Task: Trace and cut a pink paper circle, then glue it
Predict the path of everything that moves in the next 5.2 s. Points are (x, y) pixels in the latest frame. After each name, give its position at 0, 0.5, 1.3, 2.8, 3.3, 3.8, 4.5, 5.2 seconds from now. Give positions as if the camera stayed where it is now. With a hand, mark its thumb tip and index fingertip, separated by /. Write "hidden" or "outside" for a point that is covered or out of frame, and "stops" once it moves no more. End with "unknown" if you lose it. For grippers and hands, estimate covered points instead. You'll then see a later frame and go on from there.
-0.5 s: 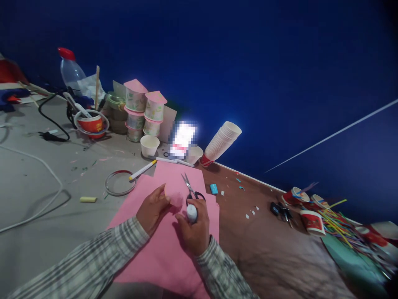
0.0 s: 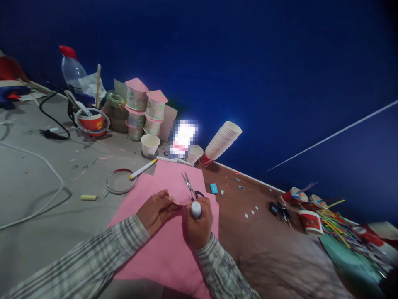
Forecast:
pink paper circle: (180, 196) (172, 195) (166, 196) (178, 200) (177, 202) (175, 207) (174, 211) (172, 207)
glue tube with turquoise end: (197, 210) (189, 212) (185, 206) (201, 209) (186, 223) (188, 216) (189, 210) (190, 205)
left hand: (175, 198)/(176, 192) (171, 194)/(166, 192) (174, 198)/(175, 190) (177, 201)/(175, 188) (174, 198)/(172, 186) (166, 206)/(172, 191) (164, 205)/(172, 191) (165, 199)/(170, 190)
right hand: (190, 205)/(190, 206) (180, 215)/(183, 200) (182, 210)/(184, 198) (193, 205)/(192, 202) (187, 214)/(183, 214) (188, 214)/(184, 208) unknown

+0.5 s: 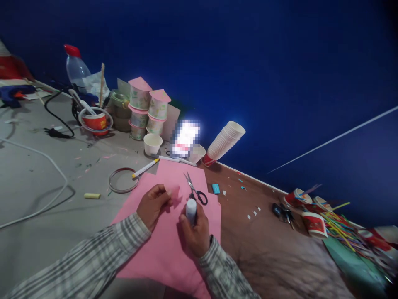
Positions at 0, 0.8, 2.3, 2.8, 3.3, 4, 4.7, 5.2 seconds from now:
pink paper circle: (174, 195) (169, 196) (181, 200) (180, 202) (177, 207) (176, 211) (174, 207) (175, 205)
glue tube with turquoise end: (191, 212) (188, 206) (203, 209) (188, 223) (191, 216) (191, 210) (192, 205) (185, 209)
left hand: (173, 194)/(169, 192) (176, 198)/(177, 190) (180, 201)/(177, 188) (177, 197)/(175, 185) (168, 205)/(175, 190) (166, 204)/(174, 191) (167, 199)/(173, 190) (167, 200)/(173, 191)
right hand: (182, 215)/(185, 200) (184, 210)/(186, 198) (196, 205)/(195, 202) (189, 214)/(185, 214) (191, 214)/(186, 208) unknown

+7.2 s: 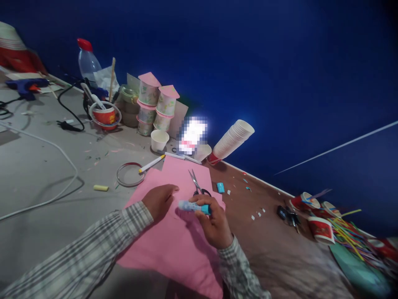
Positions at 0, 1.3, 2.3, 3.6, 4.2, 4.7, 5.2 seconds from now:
pink paper circle: (183, 206) (179, 206) hidden (188, 197) (188, 198) (188, 197) (191, 200)
glue tube with turquoise end: (195, 208) (228, 186) (222, 171) stops
right hand: (196, 211)/(195, 205) (225, 189)/(223, 179) (216, 197)/(211, 193) (195, 203)/(196, 203) (200, 201)/(196, 200) (199, 201)/(197, 199) (198, 203)/(200, 203)

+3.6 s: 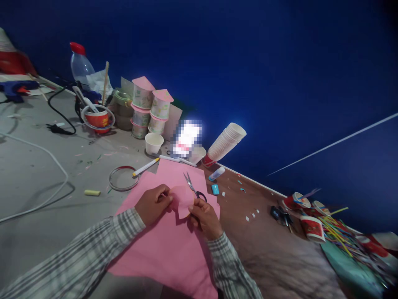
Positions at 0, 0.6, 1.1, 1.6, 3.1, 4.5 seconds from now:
left hand: (172, 198)/(170, 199) (174, 198)/(171, 200) (175, 199)/(171, 199) (171, 200)/(173, 199) (180, 204)/(179, 210) (175, 206)/(174, 211)
right hand: (189, 206)/(191, 206) (195, 204)/(191, 203) (193, 204)/(191, 202) (192, 206)/(195, 206) (188, 206)/(187, 214) (186, 209)/(185, 214)

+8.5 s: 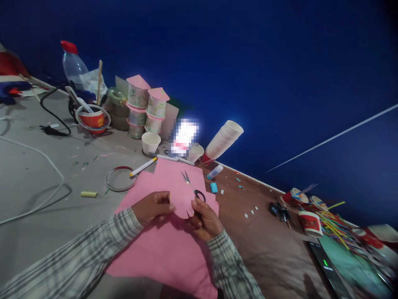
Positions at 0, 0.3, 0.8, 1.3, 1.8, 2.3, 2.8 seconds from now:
pink paper circle: (182, 203) (182, 203) (180, 201) (179, 194) (183, 201) (182, 206) (180, 206)
left hand: (176, 209)/(174, 207) (176, 210)/(178, 200) (173, 200)/(177, 192) unknown
right hand: (192, 202)/(192, 206) (191, 204)/(193, 206) (200, 202)/(195, 190) (192, 202)/(193, 191) (195, 199)/(192, 202) (194, 200)/(190, 199) (187, 207)/(180, 199)

